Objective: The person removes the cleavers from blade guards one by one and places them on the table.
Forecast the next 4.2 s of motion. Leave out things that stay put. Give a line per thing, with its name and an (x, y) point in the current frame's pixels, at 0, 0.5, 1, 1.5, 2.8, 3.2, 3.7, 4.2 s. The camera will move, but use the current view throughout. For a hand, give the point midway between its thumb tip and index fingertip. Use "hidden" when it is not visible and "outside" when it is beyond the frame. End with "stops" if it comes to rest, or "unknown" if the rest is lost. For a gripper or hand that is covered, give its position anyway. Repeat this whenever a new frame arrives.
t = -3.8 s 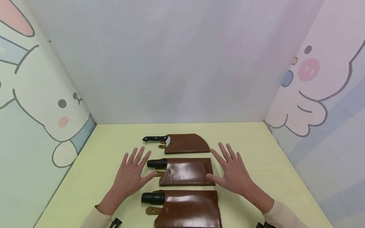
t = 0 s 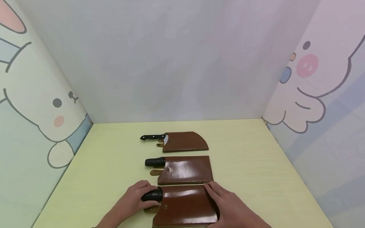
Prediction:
black-handled cleaver: (155, 194) (153, 194) (153, 195) (156, 195) (156, 202) stops
brown leather blade guard: (186, 205) (186, 204) (186, 205) (189, 203) (195, 205) (197, 205) (199, 202) (202, 201)
left hand: (158, 201) (157, 199) (156, 200) (153, 200) (144, 199) (142, 198) (140, 197) (136, 197)
right hand: (205, 208) (206, 206) (206, 208) (210, 207) (216, 207) (217, 206) (220, 205) (222, 205)

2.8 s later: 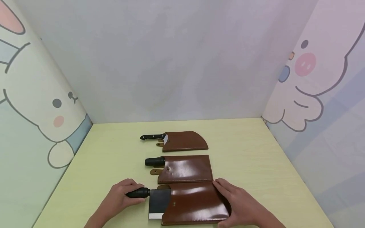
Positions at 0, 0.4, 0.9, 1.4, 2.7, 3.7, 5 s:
black-handled cleaver: (156, 201) (156, 201) (156, 201) (155, 201) (153, 203) (146, 203) (137, 206)
brown leather blade guard: (195, 203) (197, 203) (199, 201) (202, 200) (208, 202) (222, 201) (237, 202)
left hand: (144, 198) (142, 197) (140, 196) (137, 196) (131, 198) (118, 201) (110, 204)
right hand: (216, 205) (217, 205) (219, 204) (222, 203) (227, 204) (242, 203) (256, 206)

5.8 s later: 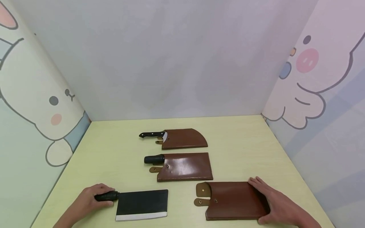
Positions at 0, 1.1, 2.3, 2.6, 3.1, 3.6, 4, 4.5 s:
left hand: (111, 201) (119, 180) (154, 159) (156, 160) (159, 162) stops
right hand: (254, 203) (244, 184) (207, 167) (204, 168) (203, 170) (202, 170) stops

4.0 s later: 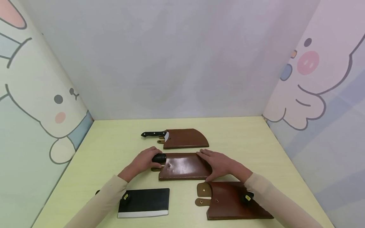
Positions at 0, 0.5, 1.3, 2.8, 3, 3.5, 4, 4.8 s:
brown leather blade guard: (186, 166) (187, 166) (188, 162) (188, 163) (188, 163) (191, 164) (194, 164) (196, 163)
left hand: (161, 163) (161, 163) (162, 160) (158, 160) (157, 161) (156, 161) (153, 160) (152, 159)
right hand: (201, 169) (201, 169) (204, 164) (204, 165) (205, 166) (207, 166) (210, 166) (212, 164)

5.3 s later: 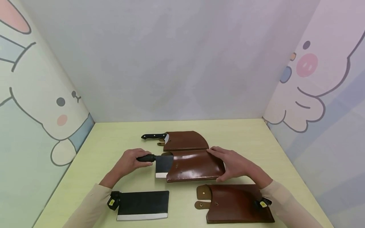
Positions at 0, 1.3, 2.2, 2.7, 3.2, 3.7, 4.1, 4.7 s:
black-handled cleaver: (162, 165) (160, 165) (157, 165) (156, 165) (151, 166) (147, 168) stops
brown leather blade guard: (196, 165) (200, 165) (204, 165) (208, 165) (216, 163) (222, 165) (225, 166) (226, 165)
left hand: (151, 162) (144, 161) (138, 161) (134, 162) (128, 163) (123, 166) stops
right hand: (212, 167) (218, 166) (222, 167) (225, 167) (234, 167) (240, 168) stops

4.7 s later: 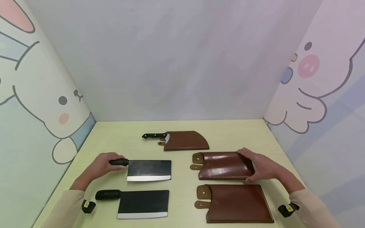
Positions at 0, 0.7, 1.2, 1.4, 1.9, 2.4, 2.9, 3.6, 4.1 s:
left hand: (122, 166) (123, 169) (121, 169) (122, 169) (124, 164) (135, 148) (146, 140) (157, 137) (158, 137)
right hand: (242, 168) (242, 168) (242, 170) (242, 169) (244, 165) (234, 154) (219, 145) (202, 139) (196, 140)

